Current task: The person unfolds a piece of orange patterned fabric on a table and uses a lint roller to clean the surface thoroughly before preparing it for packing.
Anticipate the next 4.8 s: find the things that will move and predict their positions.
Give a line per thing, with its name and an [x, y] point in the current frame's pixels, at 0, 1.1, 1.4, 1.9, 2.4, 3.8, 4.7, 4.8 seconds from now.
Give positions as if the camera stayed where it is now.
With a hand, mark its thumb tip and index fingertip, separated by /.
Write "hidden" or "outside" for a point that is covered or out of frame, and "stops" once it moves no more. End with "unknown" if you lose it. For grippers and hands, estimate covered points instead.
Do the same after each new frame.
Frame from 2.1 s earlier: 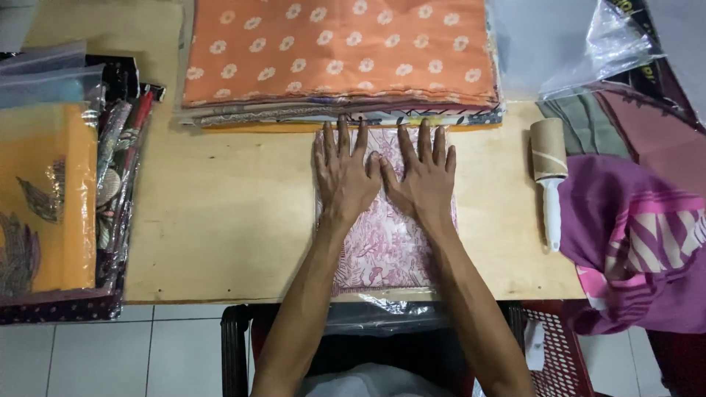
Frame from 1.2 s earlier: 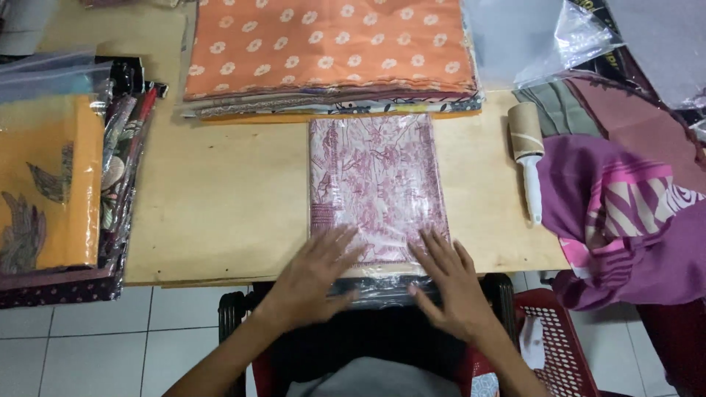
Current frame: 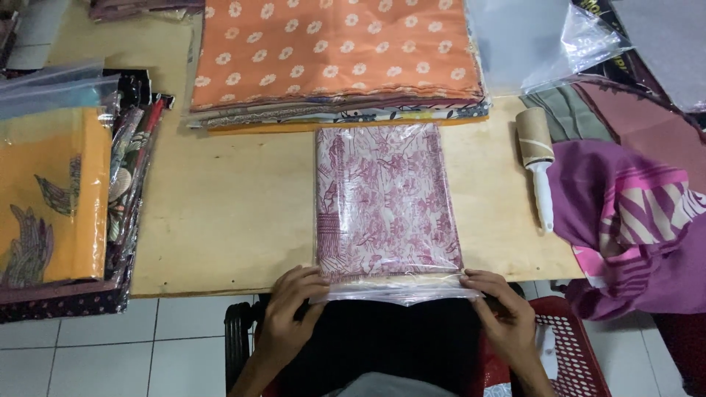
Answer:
left hand: [328, 300]/[328, 292] [317, 303]/[318, 298] [312, 302]/[315, 301] [328, 307]/[326, 304] [326, 303]/[326, 305] [348, 310]/[345, 310] [359, 306]/[357, 308] [359, 306]/[356, 309]
right hand: [470, 295]/[463, 281] [473, 298]/[467, 295] [472, 302]/[465, 290] [468, 308]/[464, 297] [466, 306]/[464, 298] [441, 316]/[442, 303] [427, 314]/[430, 304] [425, 313]/[430, 306]

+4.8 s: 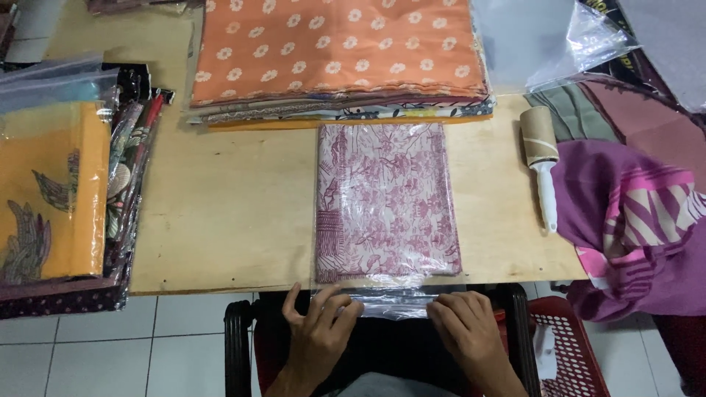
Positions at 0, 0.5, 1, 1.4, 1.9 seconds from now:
left hand: [360, 305]/[357, 309] [358, 305]/[354, 311] [369, 304]/[370, 309] [371, 306]/[370, 309] [378, 301]/[379, 306]
right hand: [427, 313]/[432, 307] [423, 308]/[426, 297] [420, 312]/[423, 309] [418, 311]/[423, 308] [403, 311]/[403, 303]

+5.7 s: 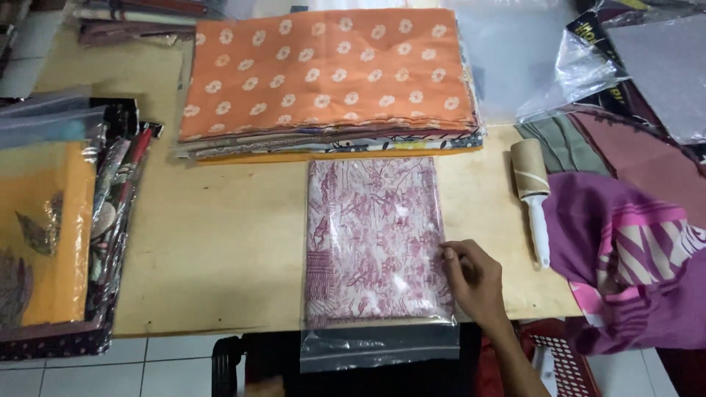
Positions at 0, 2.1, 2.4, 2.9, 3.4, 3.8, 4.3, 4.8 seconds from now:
pink patterned fabric in clear zip bag: [378, 251] [356, 302] [380, 291] [219, 266] [16, 231] [31, 234] stops
left hand: [291, 376]/[279, 375] [306, 375]/[346, 349] [283, 320]/[322, 311] [107, 303]/[62, 259] outside [276, 159]/[277, 132] [351, 115]/[343, 95] [351, 120]/[345, 96]
right hand: [446, 254]/[438, 251] [398, 290]/[408, 279] [426, 295]/[417, 293] [254, 312]/[264, 249] [149, 285]/[169, 230] [381, 179]/[377, 159] [446, 104]/[440, 98] [432, 110]/[441, 95]

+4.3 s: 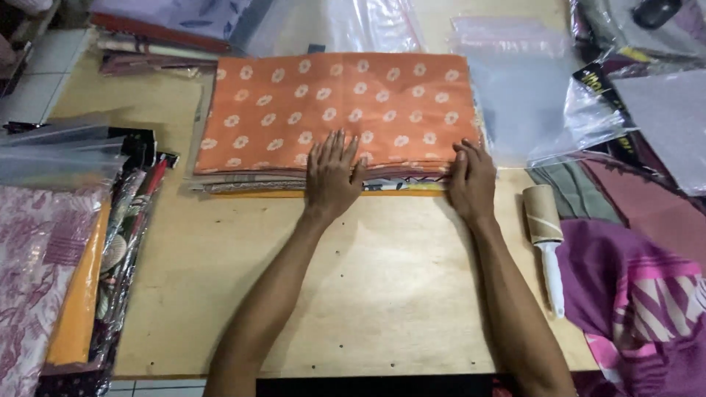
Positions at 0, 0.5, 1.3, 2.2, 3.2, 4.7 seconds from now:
orange fabric with white flowers: [340, 110] [343, 110] [345, 110] [344, 102] [344, 104] [385, 109]
left hand: [366, 161]/[358, 140] [366, 165]/[360, 141] [364, 164]/[370, 148] [286, 139]/[296, 127] [195, 115]/[205, 98] [358, 151]/[332, 120]
right hand: [461, 155]/[454, 147] [447, 160]/[456, 146] [436, 166]/[435, 158] [437, 162]/[434, 156] [436, 162]/[433, 155] [357, 90]/[354, 110]

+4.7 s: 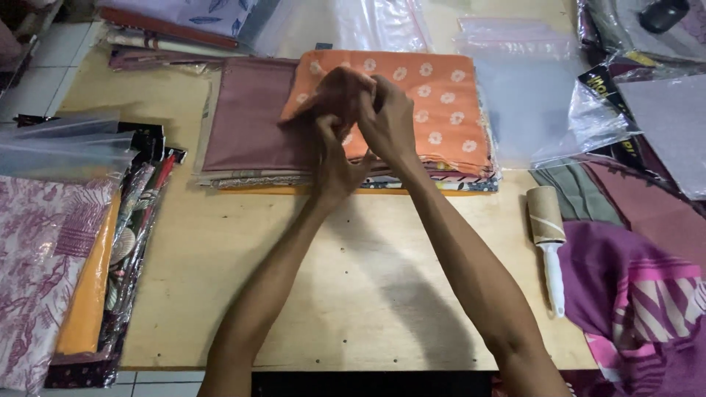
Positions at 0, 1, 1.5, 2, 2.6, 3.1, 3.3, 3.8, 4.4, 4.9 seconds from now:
orange fabric with white flowers: [392, 105] [458, 299] [399, 289] [336, 262] [331, 274] [327, 278] stops
left hand: [364, 146]/[340, 115] [224, 302]/[233, 287] [168, 258]/[186, 232] [165, 358]/[191, 313] [177, 368]/[193, 322] [361, 283]/[360, 242] [351, 250]/[347, 211] [327, 213]/[325, 203] [221, 247]/[239, 208] [191, 242]/[195, 217]
right hand: [366, 85]/[362, 105] outside [642, 274]/[631, 285] [518, 327]/[507, 350] [491, 343]/[492, 356] [416, 319]/[434, 277] [408, 318]/[426, 275] stops

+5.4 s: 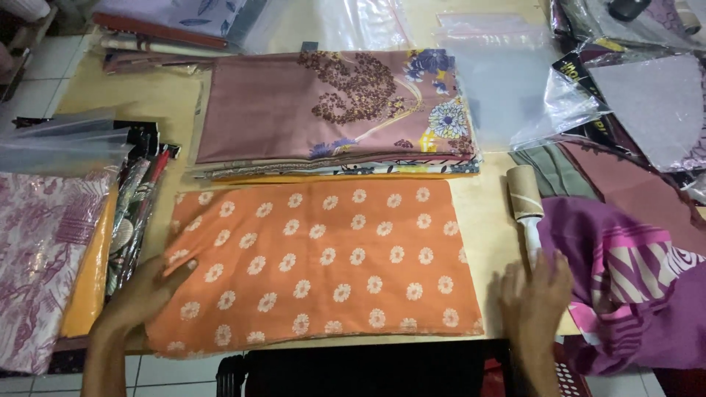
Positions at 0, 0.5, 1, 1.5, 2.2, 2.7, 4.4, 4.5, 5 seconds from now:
orange fabric with white flowers: [316, 261] [317, 261] [317, 254] [423, 237] [443, 252] [452, 252] [280, 269] [280, 271] [285, 276]
lint roller with white handle: [528, 219] [525, 185] [507, 148] [503, 143] stops
left hand: [197, 261]/[194, 236] [196, 264]/[192, 256] [246, 238]/[245, 213] outside [263, 216]/[244, 209] [208, 234]/[204, 246] outside [20, 208]/[29, 195] [302, 244]/[298, 212]
right hand: [535, 258]/[543, 250] [522, 221]/[527, 235] [481, 218]/[503, 193] [531, 351]/[534, 364] [427, 375]/[436, 374] [409, 386]/[420, 385] [407, 296]/[417, 255] [407, 298]/[418, 256] [424, 237]/[433, 205]

